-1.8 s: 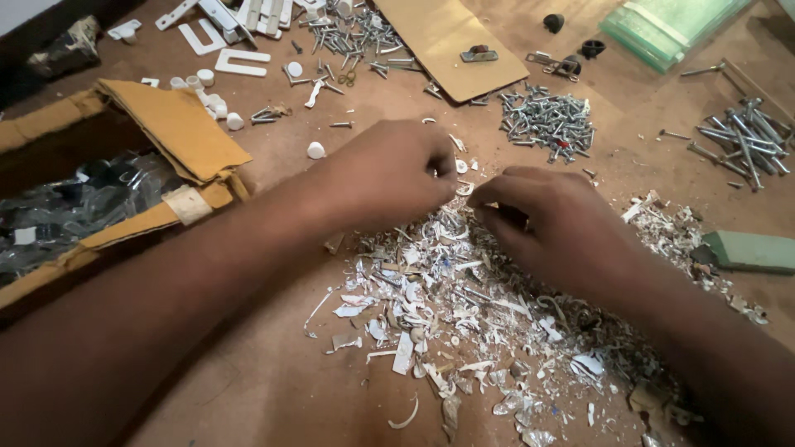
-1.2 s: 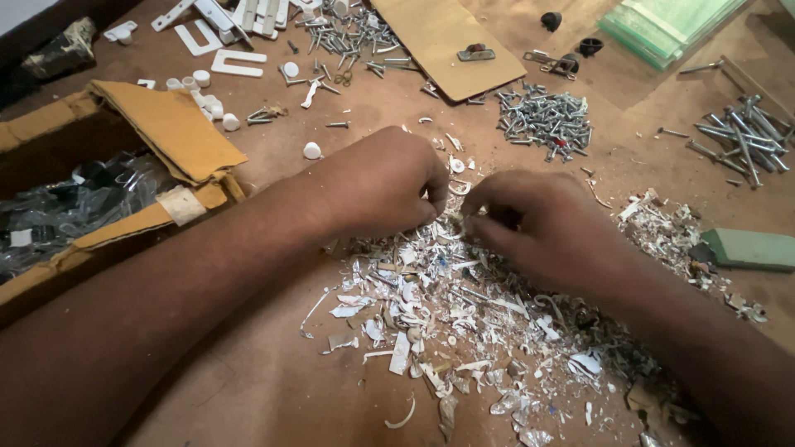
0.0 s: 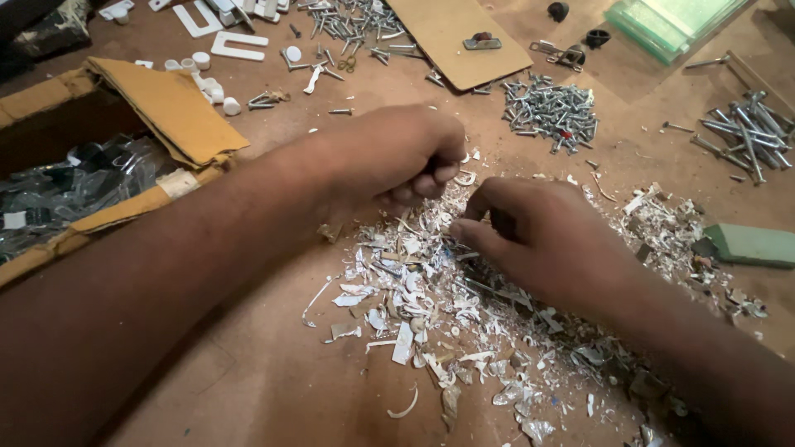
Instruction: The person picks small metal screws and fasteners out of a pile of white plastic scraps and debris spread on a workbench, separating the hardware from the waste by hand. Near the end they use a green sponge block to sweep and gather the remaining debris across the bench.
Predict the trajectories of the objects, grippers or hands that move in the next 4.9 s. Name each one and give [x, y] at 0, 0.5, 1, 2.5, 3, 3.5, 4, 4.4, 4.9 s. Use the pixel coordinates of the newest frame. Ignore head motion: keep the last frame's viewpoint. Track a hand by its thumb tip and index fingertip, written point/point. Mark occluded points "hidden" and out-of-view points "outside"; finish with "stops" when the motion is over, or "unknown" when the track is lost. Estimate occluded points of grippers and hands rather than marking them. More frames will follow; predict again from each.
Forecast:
left hand: [453, 151]/[435, 176] [449, 177]/[438, 176] [409, 200]/[422, 203] [401, 222]/[412, 228] [420, 206]/[412, 209] [474, 220]/[463, 235] [488, 138]/[486, 165] [508, 130]/[525, 147] [511, 161]/[511, 187]
right hand: [458, 232]/[475, 227] [494, 219]/[487, 208] [478, 226]/[487, 224] [563, 183]/[567, 207] [577, 286]/[563, 288] [501, 230]/[471, 236] [523, 145]/[456, 218] [559, 118]/[459, 199] [553, 130]/[456, 198]

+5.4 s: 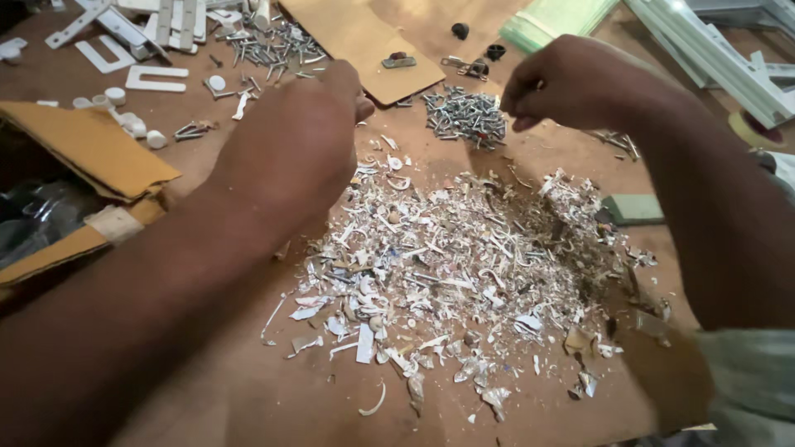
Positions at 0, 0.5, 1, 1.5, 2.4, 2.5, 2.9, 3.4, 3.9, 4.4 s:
left hand: [354, 111]/[334, 106] [311, 108]/[316, 92] [325, 114]/[316, 94] [275, 200]/[294, 192] [319, 246]/[337, 248] [308, 263]/[323, 266] [324, 228]/[340, 228] [300, 240]/[311, 240] [299, 223]/[311, 219] [377, 236]/[389, 238]
right hand: [520, 111]/[514, 106] [497, 81]/[476, 67] [547, 242]/[527, 225] [542, 247]/[526, 235] [549, 239]/[537, 231] unknown

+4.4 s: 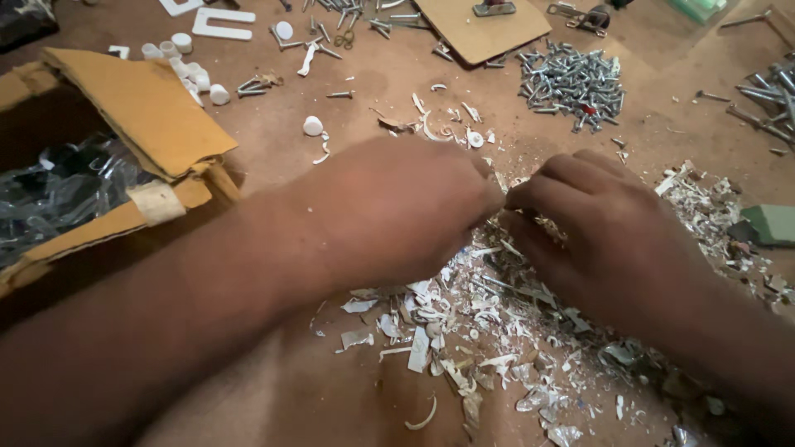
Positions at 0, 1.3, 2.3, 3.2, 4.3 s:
left hand: [450, 222]/[462, 225] [430, 194]/[427, 181] [533, 238]/[546, 231] [425, 96]/[445, 80] [430, 115]/[444, 98]
right hand: [509, 227]/[522, 212] [515, 241]/[519, 221] [561, 228]/[509, 229] [621, 230]/[591, 235] [663, 202]/[641, 188]

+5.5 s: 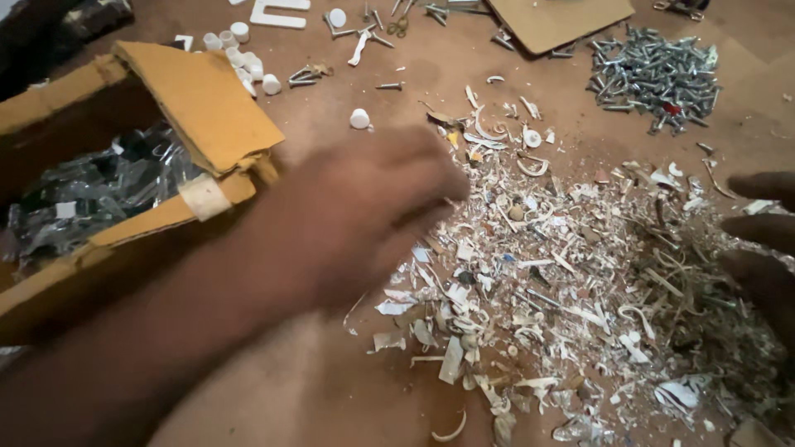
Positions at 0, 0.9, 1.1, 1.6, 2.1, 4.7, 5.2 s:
left hand: [448, 221]/[458, 201] [492, 257]/[482, 242] [491, 267]/[482, 254] [489, 247]/[473, 231] [492, 217]/[517, 190] [378, 237]/[405, 226] [395, 289]/[427, 284]
right hand: [719, 245]/[726, 221] [724, 249]/[741, 224] [723, 256]/[743, 228] [734, 246]/[754, 226] [742, 249]/[768, 226] unknown

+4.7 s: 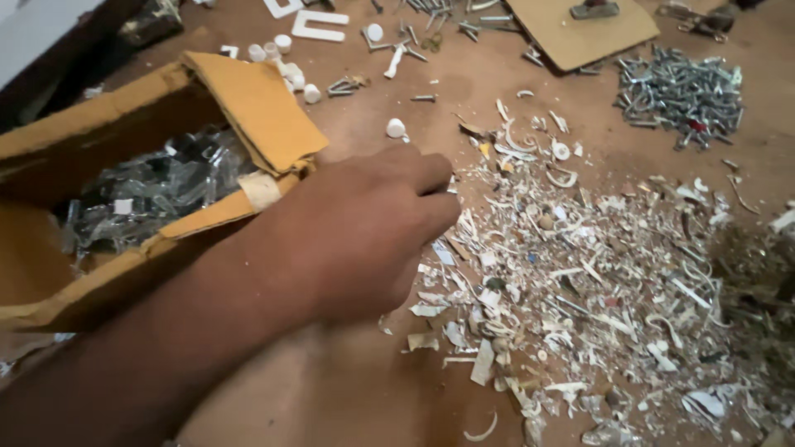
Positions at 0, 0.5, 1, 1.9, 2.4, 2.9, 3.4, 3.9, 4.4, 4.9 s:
left hand: [408, 241]/[434, 232] [427, 292]/[459, 288] [436, 305]/[485, 286] [422, 248]/[472, 206] [388, 220]/[451, 162] [385, 227]/[439, 176] [392, 242]/[450, 187] [397, 243]/[451, 193] [403, 252]/[461, 194] [400, 253]/[459, 192]

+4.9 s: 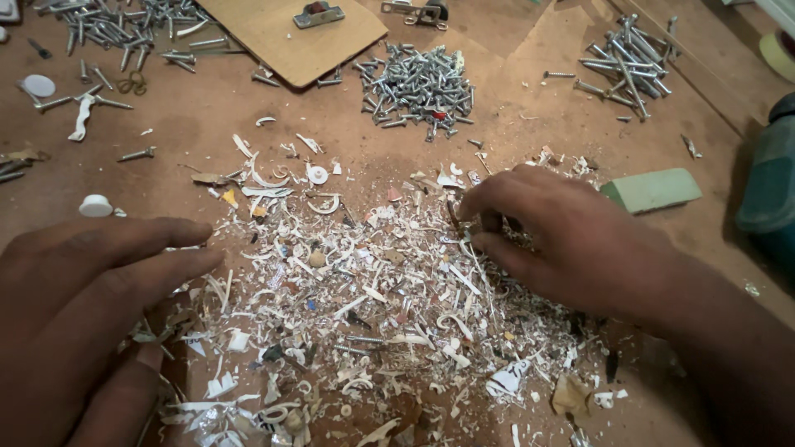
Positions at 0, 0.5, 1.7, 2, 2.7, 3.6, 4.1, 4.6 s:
left hand: [154, 350]/[201, 255] [141, 336]/[186, 260] [121, 325]/[157, 264] [134, 328]/[174, 258] [138, 340]/[194, 248] [141, 343]/[194, 247] [144, 343]/[197, 248] [145, 338]/[195, 247]
right hand: [484, 243]/[473, 217] [520, 248]/[527, 226] [513, 284]/[484, 266] [514, 282]/[483, 269] [503, 250]/[502, 243] [497, 267]/[487, 254] [561, 224]/[539, 198] [580, 191]/[580, 180]

